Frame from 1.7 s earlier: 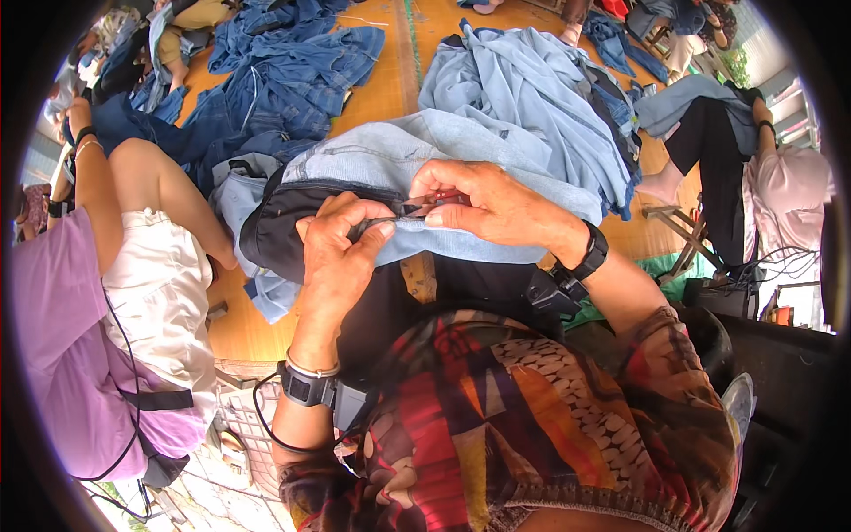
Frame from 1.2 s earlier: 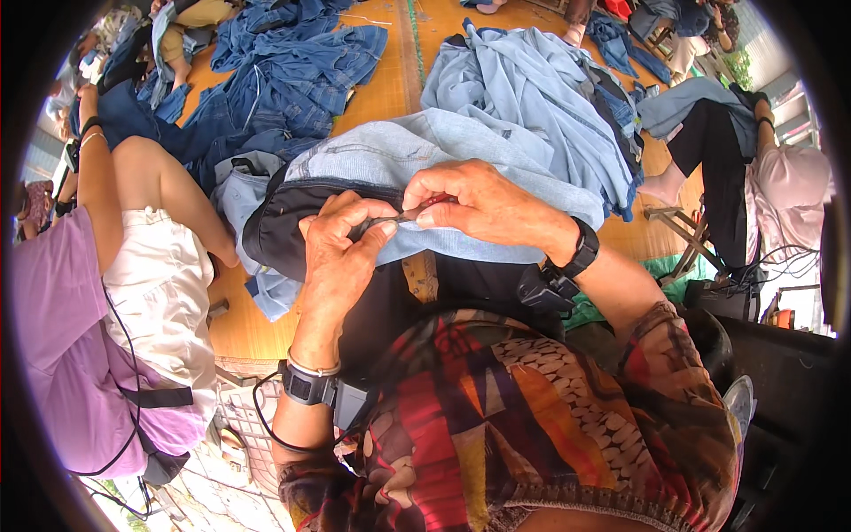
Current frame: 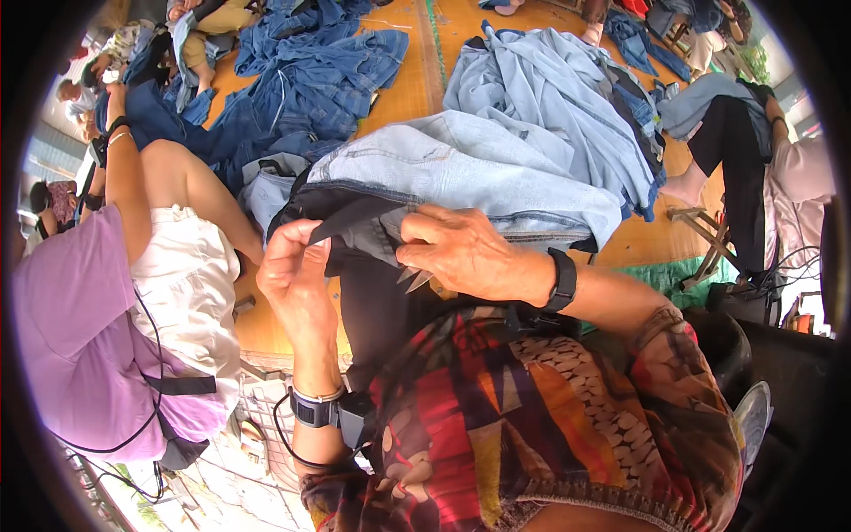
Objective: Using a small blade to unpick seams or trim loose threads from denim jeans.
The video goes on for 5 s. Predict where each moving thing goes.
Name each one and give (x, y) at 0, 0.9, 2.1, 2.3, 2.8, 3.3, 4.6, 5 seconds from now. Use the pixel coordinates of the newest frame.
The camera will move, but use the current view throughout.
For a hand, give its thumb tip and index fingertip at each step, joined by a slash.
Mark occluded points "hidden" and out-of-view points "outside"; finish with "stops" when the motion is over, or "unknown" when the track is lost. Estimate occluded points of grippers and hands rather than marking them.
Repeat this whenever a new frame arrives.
inside-out blue jeans with black lining: (406, 184) (387, 172) (387, 192) (386, 194) (398, 195) (381, 201) (375, 196) (369, 195)
red-handled thread snips: (420, 275) (441, 119) (469, 124) (517, 130) (511, 196) (503, 177) (395, 249) (395, 238)
left hand: (321, 233)/(318, 224) (380, 229)/(306, 193) (354, 247)/(360, 223) (366, 272)/(364, 244) (373, 299)/(369, 280) (326, 276)/(324, 249) (336, 261)/(335, 256) (336, 268)/(338, 254)
right hand: (429, 259)/(415, 256) (438, 116)/(425, 106) (445, 141)/(445, 129) (477, 145)/(480, 138) (496, 197)/(496, 188) (460, 187)/(438, 162) (413, 257)/(402, 237) (411, 250)/(395, 230)

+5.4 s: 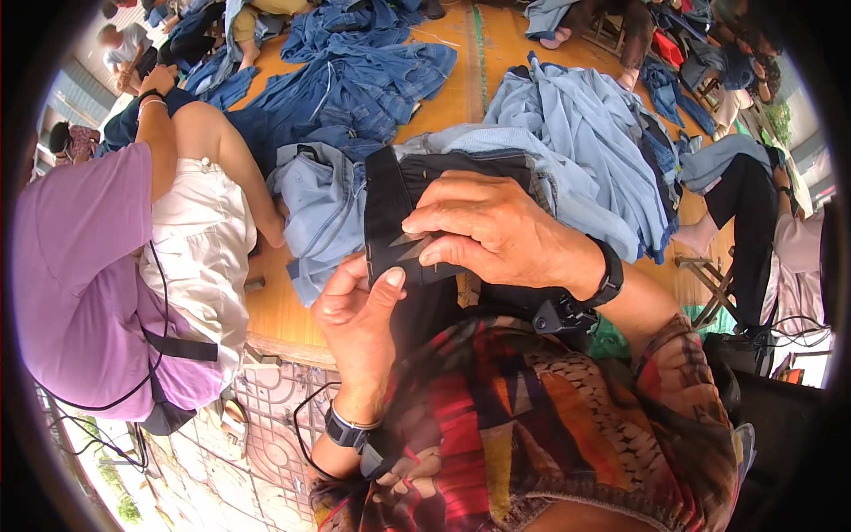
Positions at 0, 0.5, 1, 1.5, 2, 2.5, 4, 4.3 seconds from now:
inside-out blue jeans with black lining: (406, 184) (398, 187) (396, 187) (390, 193) (399, 195) (404, 185) (405, 165) (397, 161)
red-handled thread snips: (420, 242) (401, 256) (399, 249) (432, 220) (428, 232) (455, 213) (441, 135) (458, 123)
left hand: (393, 271)/(384, 250) (400, 271)/(391, 256) (403, 272)/(394, 256) (356, 262)/(381, 265) (346, 275)/(365, 284) (271, 228)/(303, 234) (387, 222)/(384, 190) (375, 214)/(364, 186)
right hand: (430, 259)/(421, 230) (423, 261)/(413, 239) (421, 253)/(420, 240) (413, 242)/(411, 217) (408, 248)/(407, 235) (448, 210)/(443, 203) (428, 148)/(433, 135) (431, 144)/(422, 115)

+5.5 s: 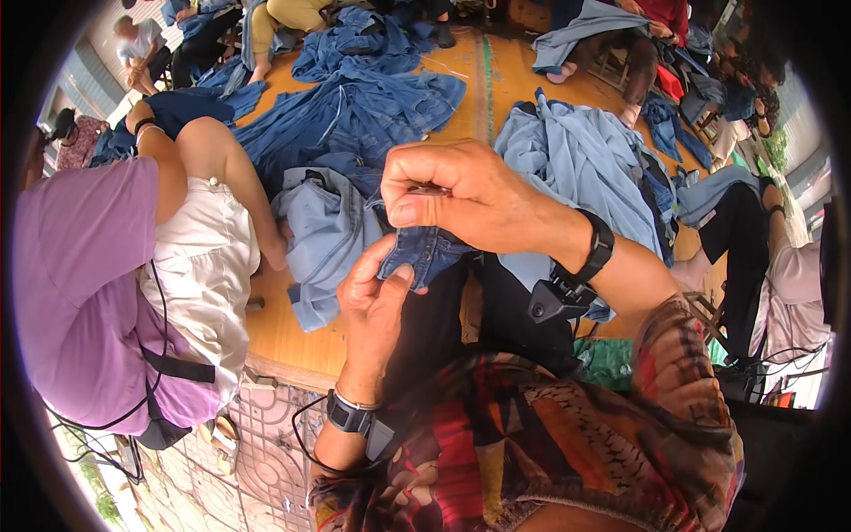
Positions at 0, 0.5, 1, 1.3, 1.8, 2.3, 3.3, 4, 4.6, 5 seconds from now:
inside-out blue jeans with black lining: (415, 237) (401, 209) (400, 204) (400, 205) (399, 222) (429, 221) (434, 219) (439, 216) (440, 211) (437, 206)
red-handled thread snips: (427, 190) (446, 265) (417, 249) (415, 250) (451, 226) (456, 291) (494, 262) (465, 278) stops
left hand: (404, 266)/(399, 234) (380, 267)/(373, 248) (392, 271)/(385, 254) (394, 272)/(387, 257) (382, 278)/(378, 265) (401, 292)/(392, 266) (408, 296)/(396, 259) (413, 292)/(402, 253) (414, 285)/(403, 248) (419, 285)/(423, 256)
right hand: (395, 231)/(406, 215) (437, 286)/(429, 252) (427, 259)/(413, 232) (424, 255)/(410, 236) (435, 245)/(428, 215) (434, 289)/(429, 280) (465, 277)/(474, 271) (479, 284)/(469, 265) (474, 276)/(471, 260) (453, 272)/(447, 260)

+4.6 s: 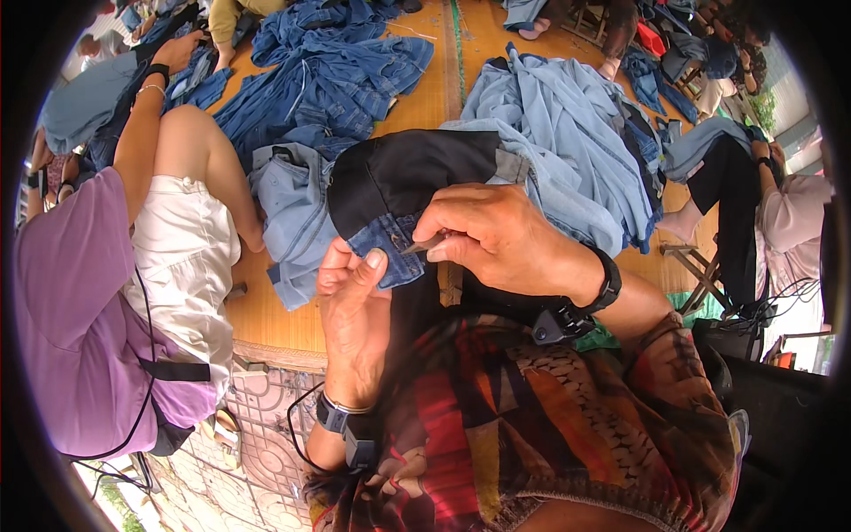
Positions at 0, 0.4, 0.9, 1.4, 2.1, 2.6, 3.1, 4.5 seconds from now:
inside-out blue jeans with black lining: (399, 176) (395, 171) (389, 170) (391, 174) (387, 170) (399, 174) (408, 180) (416, 191)
red-handled thread snips: (429, 243) (427, 240) (449, 261) (416, 237) (435, 234) (464, 263) (442, 295) (462, 251)
left hand: (377, 257)/(365, 219) (383, 256)/(386, 225) (369, 246)/(382, 226) (369, 250)/(383, 233) (367, 244)/(378, 231) (380, 265)/(368, 232) (391, 272)/(378, 227) (417, 289)/(400, 240)
right hand: (441, 241)/(435, 225) (418, 239)/(409, 227) (440, 297)/(432, 261) (424, 248)/(422, 227) (411, 249)/(407, 226) (455, 271)/(444, 259) (446, 277)/(437, 269) (449, 239)/(452, 239)

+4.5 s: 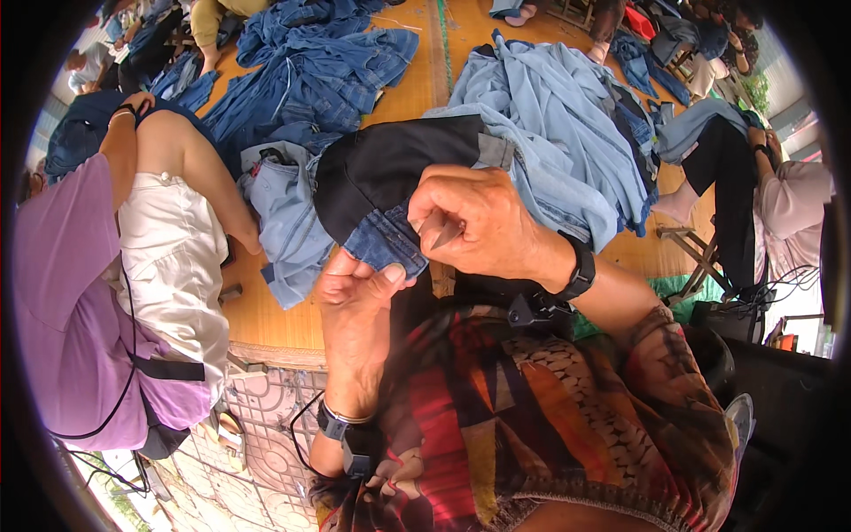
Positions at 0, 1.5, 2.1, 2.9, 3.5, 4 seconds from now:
red-handled thread snips: (443, 229) (448, 237) (425, 227) (422, 233) (415, 227) (410, 230)
left hand: (398, 273)/(380, 223) (395, 273)/(377, 224) (392, 275)/(384, 242) (390, 275)/(385, 245) (374, 265)/(370, 229) (372, 265)/(369, 228)
right hand: (430, 218)/(430, 216) (444, 261)/(431, 241) (443, 236)/(428, 213) (439, 238)/(420, 218) (429, 235)/(413, 212) (425, 238)/(411, 219)

